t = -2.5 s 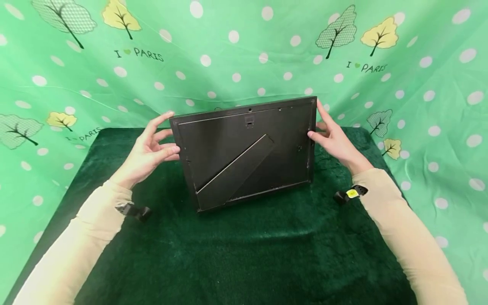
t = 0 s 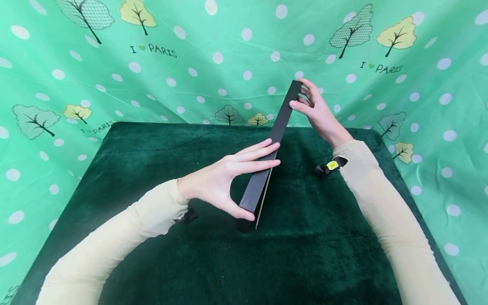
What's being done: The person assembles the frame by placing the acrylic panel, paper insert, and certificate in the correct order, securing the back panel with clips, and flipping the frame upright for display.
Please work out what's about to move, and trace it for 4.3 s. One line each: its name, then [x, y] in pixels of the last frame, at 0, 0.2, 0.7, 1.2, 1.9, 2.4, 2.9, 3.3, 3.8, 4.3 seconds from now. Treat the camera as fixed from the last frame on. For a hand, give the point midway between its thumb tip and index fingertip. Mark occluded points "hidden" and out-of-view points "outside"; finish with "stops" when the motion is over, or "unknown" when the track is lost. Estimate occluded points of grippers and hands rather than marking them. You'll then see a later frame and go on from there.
black picture frame with certificate: [268, 156] [262, 156] [234, 156] [195, 157] [182, 159] [187, 157] [189, 157] [183, 159] [187, 159] [197, 158]
left hand: [264, 192] [261, 191] [232, 191] [189, 193] [185, 189] [188, 190] [189, 190] [182, 190] [191, 189] [206, 190]
right hand: [292, 88] [282, 85] [244, 82] [201, 83] [186, 83] [204, 129] [199, 170] [199, 179] [220, 173] [241, 164]

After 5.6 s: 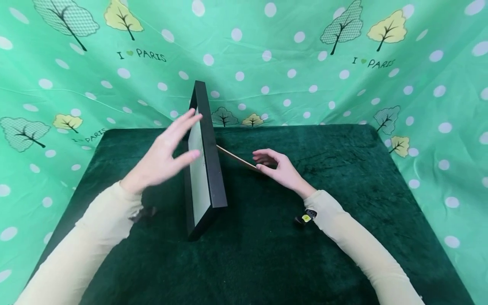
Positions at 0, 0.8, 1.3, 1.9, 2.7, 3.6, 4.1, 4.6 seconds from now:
black picture frame with certificate: [201, 166] [203, 166] [206, 159] [212, 157] [212, 158] [226, 163] [238, 170] [257, 174]
left hand: [197, 132] [193, 81] [182, 78] [181, 79] [180, 78] [168, 97] [162, 118] [174, 136]
right hand: [253, 160] [256, 167] [257, 149] [259, 147] [249, 169] [293, 156] [317, 148] [337, 135]

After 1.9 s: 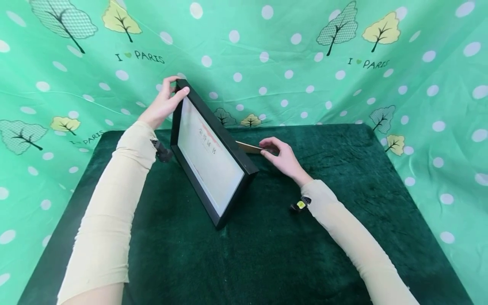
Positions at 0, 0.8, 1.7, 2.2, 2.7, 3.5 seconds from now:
black picture frame with certificate: [210, 158] [211, 158] [225, 163] [237, 170] [256, 174] hidden
left hand: [179, 80] [178, 79] [167, 98] [162, 119] [173, 137] unknown
right hand: [258, 147] [248, 168] [291, 155] [315, 147] [334, 134] unknown

